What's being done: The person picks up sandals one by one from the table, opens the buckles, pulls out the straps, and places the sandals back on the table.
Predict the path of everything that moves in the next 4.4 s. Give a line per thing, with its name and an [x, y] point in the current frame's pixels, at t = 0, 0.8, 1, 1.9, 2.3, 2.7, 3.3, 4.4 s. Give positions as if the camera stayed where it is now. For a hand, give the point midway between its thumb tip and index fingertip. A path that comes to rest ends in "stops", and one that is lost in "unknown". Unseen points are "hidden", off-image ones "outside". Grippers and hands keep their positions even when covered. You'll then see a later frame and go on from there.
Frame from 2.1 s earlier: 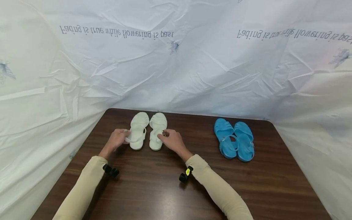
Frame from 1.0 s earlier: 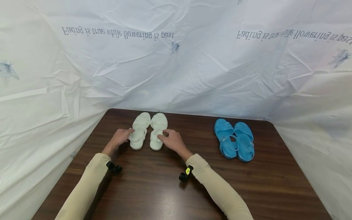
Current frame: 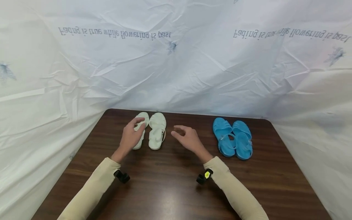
left hand: [145, 121] [184, 127] [193, 128] [219, 134] [226, 138] [225, 139] [224, 140] [220, 135]
right hand: [173, 130] [203, 127] [213, 128] [233, 134] [233, 136] [232, 136] [232, 137] [229, 132]

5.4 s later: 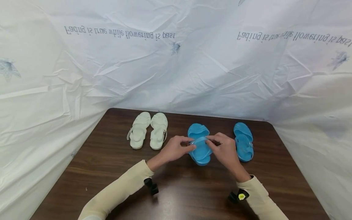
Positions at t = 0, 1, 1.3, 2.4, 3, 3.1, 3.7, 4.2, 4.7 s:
blue plastic sandal: [200, 144] [189, 164] stops
left hand: [197, 144] [184, 167] [183, 172] [179, 180] [178, 182] [179, 180] [179, 178] stops
right hand: [207, 141] [195, 164] [195, 167] [180, 171] [182, 174] stops

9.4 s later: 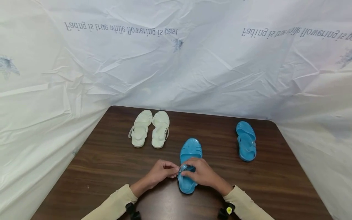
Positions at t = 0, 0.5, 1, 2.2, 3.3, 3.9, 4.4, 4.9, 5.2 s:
left hand: [180, 172] [181, 176] [180, 171] [181, 169] [178, 171] [187, 170] stops
right hand: [181, 173] [182, 174] [181, 173] [182, 175] [183, 166] [188, 167] stops

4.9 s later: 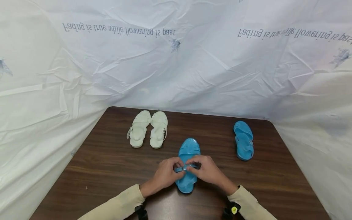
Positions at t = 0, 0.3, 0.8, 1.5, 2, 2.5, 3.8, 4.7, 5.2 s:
right hand: [186, 168] [186, 169] [185, 169] [185, 171] [192, 170] [184, 164] [188, 171] [192, 170] [194, 170]

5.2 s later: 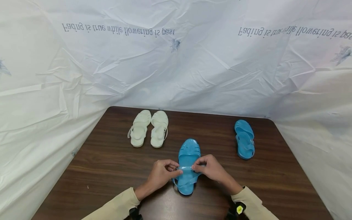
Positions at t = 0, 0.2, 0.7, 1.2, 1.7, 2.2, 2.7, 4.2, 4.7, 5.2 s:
blue plastic sandal: [188, 167] [188, 167] [188, 167] [188, 168] [188, 167] [188, 167] [188, 167] [189, 163] [195, 155] [206, 146]
left hand: [183, 171] [182, 171] [184, 169] [185, 163] [178, 163] [178, 169] [182, 169] [184, 166] [189, 155] [200, 147]
right hand: [194, 169] [195, 168] [197, 163] [187, 162] [184, 164] [192, 165] [195, 171] [194, 168] [201, 158] [212, 150]

